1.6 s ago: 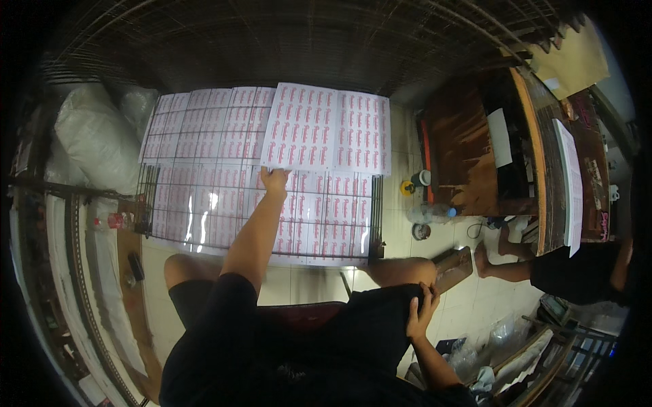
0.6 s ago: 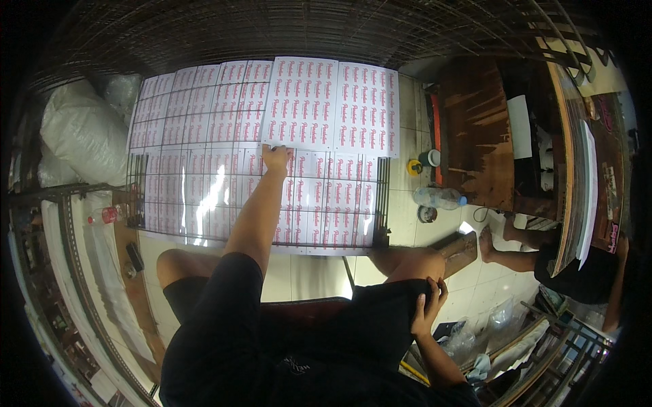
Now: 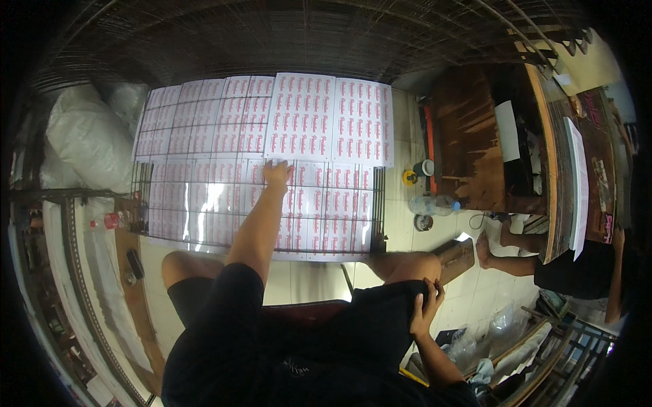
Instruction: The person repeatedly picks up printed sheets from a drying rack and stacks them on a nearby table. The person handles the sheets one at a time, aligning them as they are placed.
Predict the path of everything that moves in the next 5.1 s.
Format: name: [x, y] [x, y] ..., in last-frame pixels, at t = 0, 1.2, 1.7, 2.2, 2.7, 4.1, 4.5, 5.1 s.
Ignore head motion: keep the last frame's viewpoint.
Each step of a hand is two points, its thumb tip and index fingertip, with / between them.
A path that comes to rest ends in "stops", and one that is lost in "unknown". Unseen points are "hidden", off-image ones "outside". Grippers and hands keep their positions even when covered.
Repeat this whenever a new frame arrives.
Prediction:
white sheet with red printed logos: [578, 185] [578, 185] [578, 185] [571, 193] [554, 193] [233, 119] [242, 115] [242, 115]
left hand: [286, 163]/[271, 160] [300, 270]/[293, 249] [294, 260]/[286, 243] [292, 257]/[284, 241] [309, 269]/[300, 246] [222, 157]/[215, 152] [230, 150]/[221, 149] [234, 151]/[228, 147]
right hand: [419, 294]/[428, 280] [421, 293]/[431, 283] [582, 283]/[572, 259] [591, 275]/[581, 244] [552, 274]/[560, 257] [414, 294]/[421, 278] [416, 293]/[423, 276] [418, 291]/[424, 275]

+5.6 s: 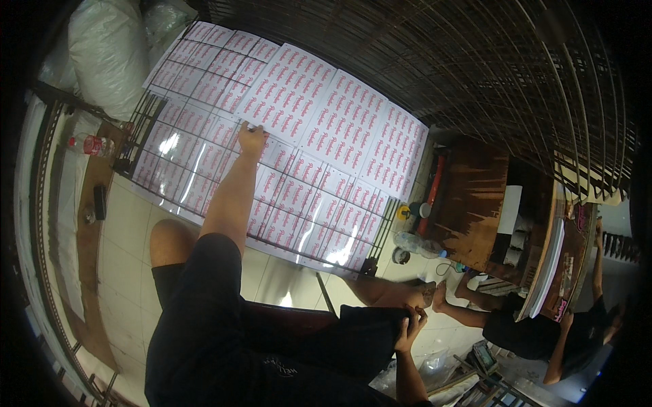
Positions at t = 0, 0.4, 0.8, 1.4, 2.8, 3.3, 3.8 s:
white sheet with red printed logos: [551, 267] [551, 267] [551, 267] [551, 267] [539, 264] [544, 276] [486, 261]
left hand: [261, 126]/[253, 120] [261, 128]/[250, 123] [256, 128]/[245, 124] [204, 179]/[198, 156] [261, 263]/[255, 243] [267, 269]/[261, 247] [404, 371]/[419, 342]

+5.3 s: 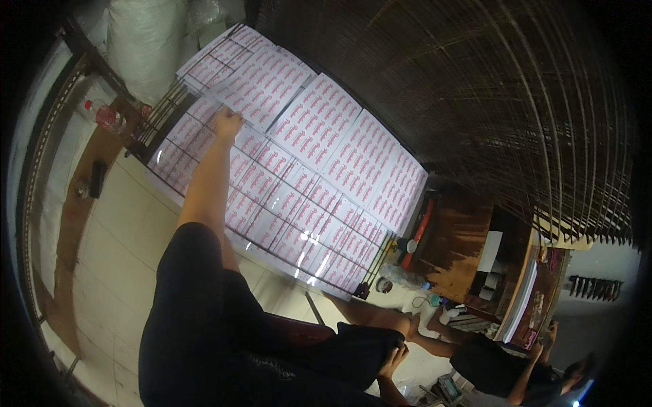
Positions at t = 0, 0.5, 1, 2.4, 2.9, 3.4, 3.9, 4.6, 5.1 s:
white sheet with red printed logos: [261, 86] [267, 85] [271, 87] [276, 88] [289, 91] stops
white sheet with red printed logos: [522, 300] [522, 300] [522, 300] [522, 300] [522, 300] [522, 300] [510, 305] [486, 285] [386, 198]
left hand: [241, 112]/[237, 105] [244, 114]/[233, 102] [247, 116]/[239, 106] [237, 120]/[221, 112] [321, 174]/[321, 143] [280, 273]/[280, 252] [268, 262]/[264, 243] [431, 366]/[445, 347] [311, 289]/[311, 273]
right hand: [396, 349]/[399, 341] [397, 347]/[401, 340] [397, 348]/[401, 341] [392, 347]/[399, 340] [474, 355]/[475, 353] [506, 371]/[499, 349] [502, 347]/[506, 342] [424, 353]/[434, 343] [381, 349]/[410, 335]

